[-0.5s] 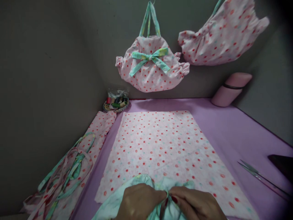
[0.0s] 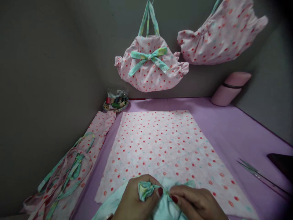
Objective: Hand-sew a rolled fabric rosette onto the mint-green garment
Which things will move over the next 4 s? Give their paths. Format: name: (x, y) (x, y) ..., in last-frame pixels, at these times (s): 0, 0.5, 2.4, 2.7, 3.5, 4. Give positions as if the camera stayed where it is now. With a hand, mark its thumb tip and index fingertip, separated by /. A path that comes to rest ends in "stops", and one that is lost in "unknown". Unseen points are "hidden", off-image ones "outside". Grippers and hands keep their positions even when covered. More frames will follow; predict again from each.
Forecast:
mint-green garment with fabric rosette: (163, 204) (162, 208) (162, 205) (163, 206) (165, 209) (166, 211)
left hand: (165, 188)/(160, 195) (167, 200)/(163, 205) (165, 191)/(160, 194) (168, 191)/(161, 196) (172, 194)/(163, 199) (174, 194)/(162, 201)

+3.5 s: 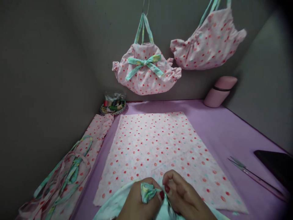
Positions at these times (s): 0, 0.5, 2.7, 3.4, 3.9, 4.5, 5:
mint-green garment with fabric rosette: (162, 207) (163, 209) (162, 207) (165, 201) (165, 201) (164, 198) (164, 198)
sewing needle with thread: (164, 189) (164, 188) hidden hidden (183, 162) (181, 160) (180, 158)
left hand: (169, 191)/(161, 198) (170, 191)/(160, 200) (154, 179)/(154, 179) (159, 184)/(157, 188) (159, 183)/(157, 188) (157, 182)/(154, 186) (157, 178)/(156, 185)

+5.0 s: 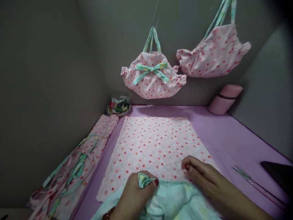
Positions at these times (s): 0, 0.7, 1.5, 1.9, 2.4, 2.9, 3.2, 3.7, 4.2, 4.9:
mint-green garment with fabric rosette: (165, 199) (158, 198) (159, 199) (162, 203) (159, 199) (159, 199) (159, 200) (161, 201) (161, 204) (162, 206)
sewing needle with thread: (182, 161) (162, 186) (161, 185) (161, 185) (161, 183) (161, 183) (161, 184) (163, 189) (164, 194) (164, 195)
left hand: (159, 179)/(157, 186) (157, 178)/(155, 185) (156, 181)/(155, 187) (160, 188)/(161, 196) (156, 179)/(156, 188) (156, 181)/(157, 187) (155, 180)/(157, 187) (160, 185)/(158, 189) (163, 192)/(161, 197) (164, 194)/(162, 197)
right hand: (181, 172)/(183, 179) (165, 187)/(165, 200) (166, 187)/(162, 201) (164, 187)/(167, 206) (166, 187)/(160, 199) (166, 186)/(158, 194) (166, 187)/(161, 199) (168, 192)/(167, 207) (168, 196)/(182, 213) (168, 199)/(183, 215)

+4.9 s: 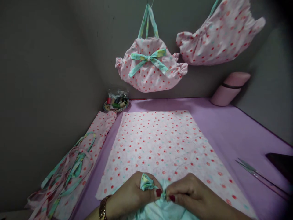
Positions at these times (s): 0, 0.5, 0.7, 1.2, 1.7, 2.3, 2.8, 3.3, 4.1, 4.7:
mint-green garment with fabric rosette: (162, 205) (160, 204) (161, 205) (161, 205) (161, 206) (161, 206) (169, 200) stops
sewing needle with thread: (165, 194) (163, 186) (164, 186) (163, 181) hidden hidden (217, 150) (191, 149) (241, 133) (176, 162)
left hand: (165, 194)/(163, 196) (164, 187)/(159, 189) (166, 189)/(159, 190) (166, 185)/(161, 191) (162, 191)/(160, 193) (167, 200)/(170, 206) (165, 186)/(163, 189) (162, 179)/(158, 181) (163, 186)/(160, 190) (164, 186)/(161, 190)
right hand: (168, 197)/(184, 214) (164, 187)/(167, 200) (163, 184)/(170, 198) (162, 182)/(163, 185) (169, 189)/(163, 197) (167, 187)/(170, 204) (222, 146)/(219, 152) (196, 151)/(193, 150) (240, 130)/(236, 126) (177, 159)/(177, 165)

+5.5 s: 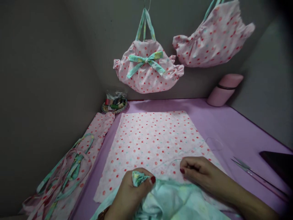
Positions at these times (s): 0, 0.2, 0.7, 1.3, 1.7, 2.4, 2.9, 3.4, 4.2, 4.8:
mint-green garment with fabric rosette: (163, 198) (161, 197) (156, 198) (155, 196) (155, 196) (154, 195) (155, 195) (154, 195) (154, 196) (156, 197)
sewing needle with thread: (180, 169) (177, 171) (170, 175) (160, 181) (159, 179) stops
left hand: (156, 175)/(152, 182) (156, 175)/(153, 182) (155, 174)/(152, 182) (154, 174)/(152, 180) (153, 174)/(150, 181) (151, 171)/(148, 181) (152, 171)/(148, 181) (151, 171)/(147, 181) (152, 174)/(151, 181) (153, 176)/(151, 183)
right hand: (179, 171)/(183, 181) (178, 184)/(184, 194) (166, 183)/(170, 198) (164, 182)/(165, 194) (164, 181)/(160, 191) (164, 180)/(159, 191) (163, 181)/(159, 193) (163, 181)/(159, 194) (164, 183)/(159, 195) (164, 183)/(160, 197)

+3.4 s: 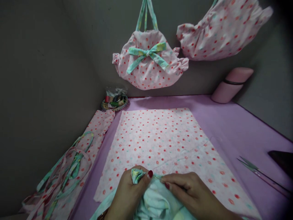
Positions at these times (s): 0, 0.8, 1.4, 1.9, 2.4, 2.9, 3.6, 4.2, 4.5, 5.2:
mint-green garment with fabric rosette: (156, 197) (156, 198) (157, 199) (159, 200) (158, 199) (160, 203) (164, 210) (160, 205) (158, 203) (161, 204)
sewing needle with thread: (159, 179) (159, 179) (159, 180) (160, 180) (160, 181) (163, 189) (167, 201) (162, 190) (160, 183) (162, 178)
left hand: (152, 171)/(148, 182) (153, 175)/(152, 182) (154, 177)/(153, 184) (157, 180)/(157, 187) (155, 178)/(154, 182) (160, 187)/(159, 189) (166, 199)/(164, 204) (162, 186)/(159, 191) (161, 181)/(156, 184) (164, 182)/(158, 187)
right hand: (165, 183)/(161, 196) (166, 184)/(161, 197) (166, 184)/(162, 199) (165, 183)/(162, 196) (166, 183)/(161, 196) (168, 192)/(163, 204) (171, 202)/(176, 218) (164, 193)/(172, 211) (163, 185)/(163, 195) (161, 181)/(164, 185)

